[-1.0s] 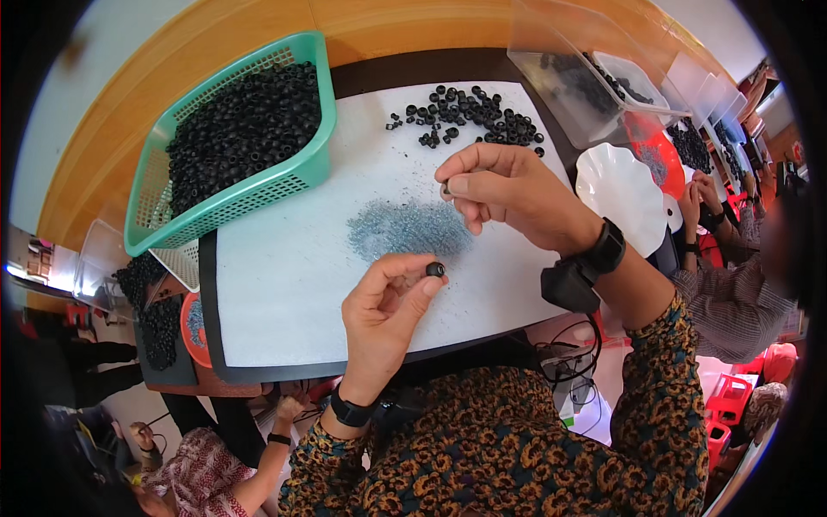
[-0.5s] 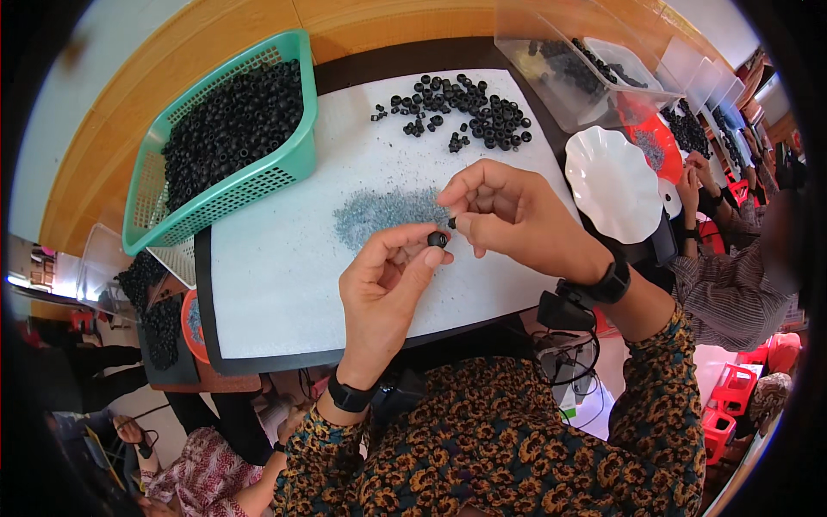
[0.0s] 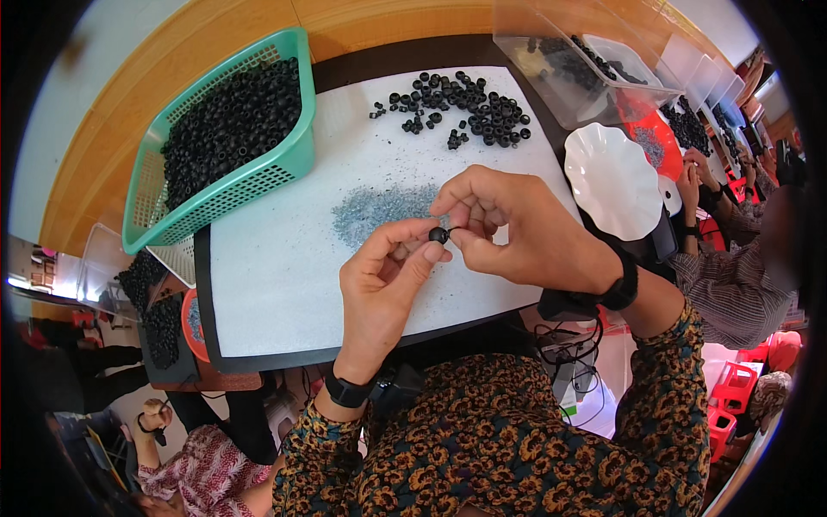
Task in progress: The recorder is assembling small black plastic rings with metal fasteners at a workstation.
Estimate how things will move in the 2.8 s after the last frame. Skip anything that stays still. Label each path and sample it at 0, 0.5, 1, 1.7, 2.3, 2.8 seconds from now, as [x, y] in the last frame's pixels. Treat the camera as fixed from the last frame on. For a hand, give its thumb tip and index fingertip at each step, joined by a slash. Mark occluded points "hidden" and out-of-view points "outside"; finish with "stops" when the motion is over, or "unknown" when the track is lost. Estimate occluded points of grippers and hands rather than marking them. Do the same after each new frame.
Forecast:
black plastic ring: [438, 235] [440, 237] [437, 239] [450, 252] [596, 22] hidden
left hand: [437, 252]/[435, 225] [441, 256]/[442, 229] [440, 259]/[442, 230] [454, 268]/[459, 235] [433, 268]/[435, 234] [440, 277]/[447, 250]
right hand: [459, 242]/[446, 211] [462, 239]/[443, 216] [456, 232]/[443, 222] [458, 244]/[456, 263] [609, 19]/[582, 25] [466, 141]/[458, 133]

